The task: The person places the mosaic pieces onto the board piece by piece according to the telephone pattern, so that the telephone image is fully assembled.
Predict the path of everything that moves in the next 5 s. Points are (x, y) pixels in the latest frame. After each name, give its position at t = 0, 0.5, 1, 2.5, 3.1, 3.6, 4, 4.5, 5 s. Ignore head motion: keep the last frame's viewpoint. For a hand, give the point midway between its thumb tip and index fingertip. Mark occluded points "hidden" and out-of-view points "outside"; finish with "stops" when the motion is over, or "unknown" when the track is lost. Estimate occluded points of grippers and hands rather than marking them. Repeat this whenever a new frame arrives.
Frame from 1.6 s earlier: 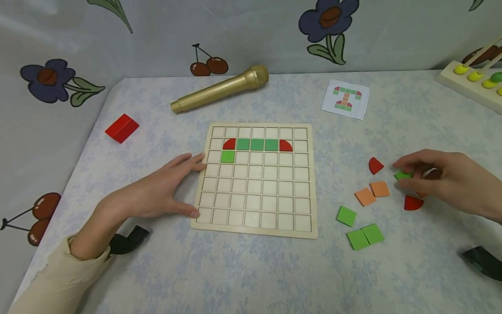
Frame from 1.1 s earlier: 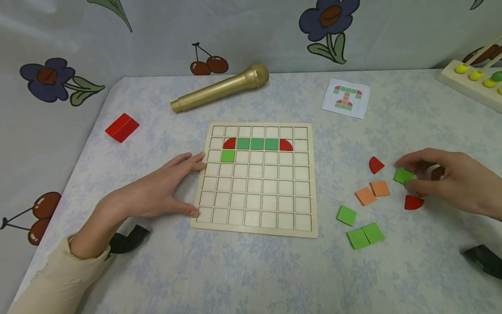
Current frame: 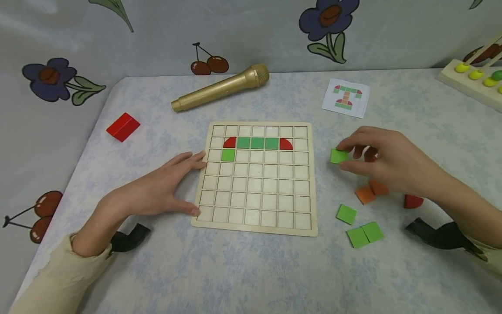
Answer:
light green square tile: (339, 156) (295, 157) (287, 156) stops
orange square tile: (423, 188) (423, 188) (423, 188) (423, 188) (423, 188) (423, 188) (421, 178) (358, 152) (277, 157)
right hand: (343, 162) (298, 160) (290, 158) (389, 159) (435, 184) (433, 188) (432, 181) (368, 159) (287, 161)

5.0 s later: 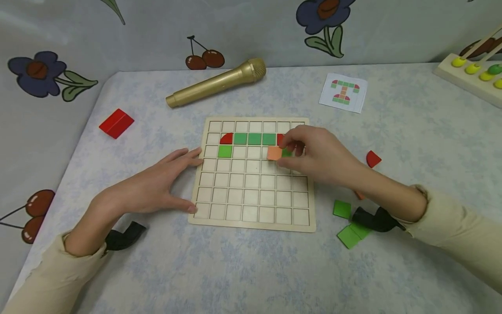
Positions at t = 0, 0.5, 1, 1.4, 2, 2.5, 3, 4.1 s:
orange square tile: (275, 154) (253, 152) stops
orange square tile: (360, 195) (360, 195) (360, 195) (360, 195) (360, 195) (360, 195) (363, 190) (353, 186)
right hand: (284, 158) (263, 155) (264, 155) (263, 155) (293, 162) (357, 183) (367, 192) (358, 192)

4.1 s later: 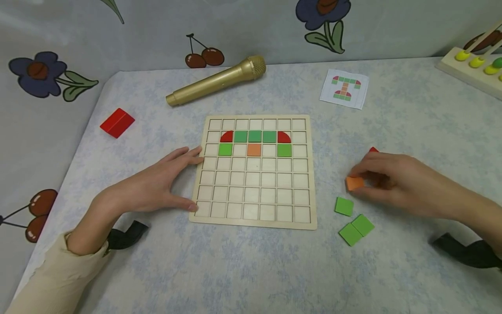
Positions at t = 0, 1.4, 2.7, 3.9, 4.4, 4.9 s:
orange square tile: (355, 183) (254, 163) stops
right hand: (359, 189) (255, 167) (256, 165) (351, 179) (385, 183) (392, 184)

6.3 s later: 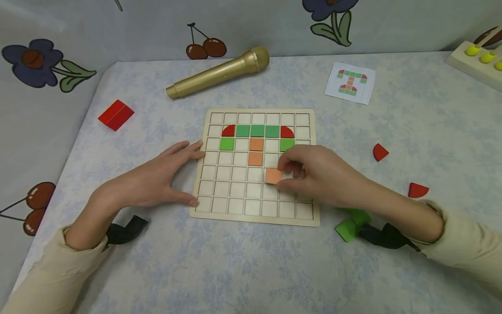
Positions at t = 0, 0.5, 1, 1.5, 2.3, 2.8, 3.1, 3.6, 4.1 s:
orange square tile: (273, 176) (252, 176) stops
light green square tile: (347, 230) (328, 227) stops
right hand: (284, 183) (264, 181) (266, 178) (265, 178) (306, 165) (374, 151) (381, 152) (385, 157) (393, 158)

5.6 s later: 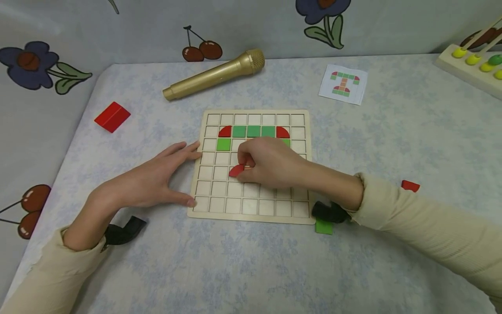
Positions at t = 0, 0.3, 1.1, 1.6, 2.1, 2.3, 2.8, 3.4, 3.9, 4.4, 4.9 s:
red quarter-circle tile: (410, 186) (410, 186) (410, 186) (410, 186) (408, 185) (408, 185) (406, 184) (403, 185) (400, 184) (384, 177) (321, 173)
right hand: (246, 175) (245, 176) (244, 176) (250, 176) (312, 178) (351, 177) (405, 182) (404, 189) (401, 187) (387, 183) (322, 179)

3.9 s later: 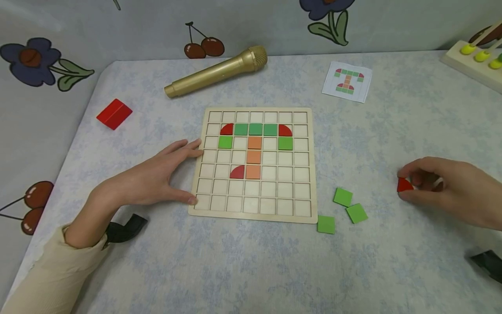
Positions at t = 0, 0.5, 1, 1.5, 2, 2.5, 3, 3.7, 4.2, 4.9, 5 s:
red quarter-circle tile: (404, 184) (388, 177) (324, 172) (272, 174) stops
right hand: (405, 187) (391, 183) (325, 178) (273, 179) (269, 173) (270, 174) (271, 174) (278, 179) (322, 208) (335, 233) (334, 232)

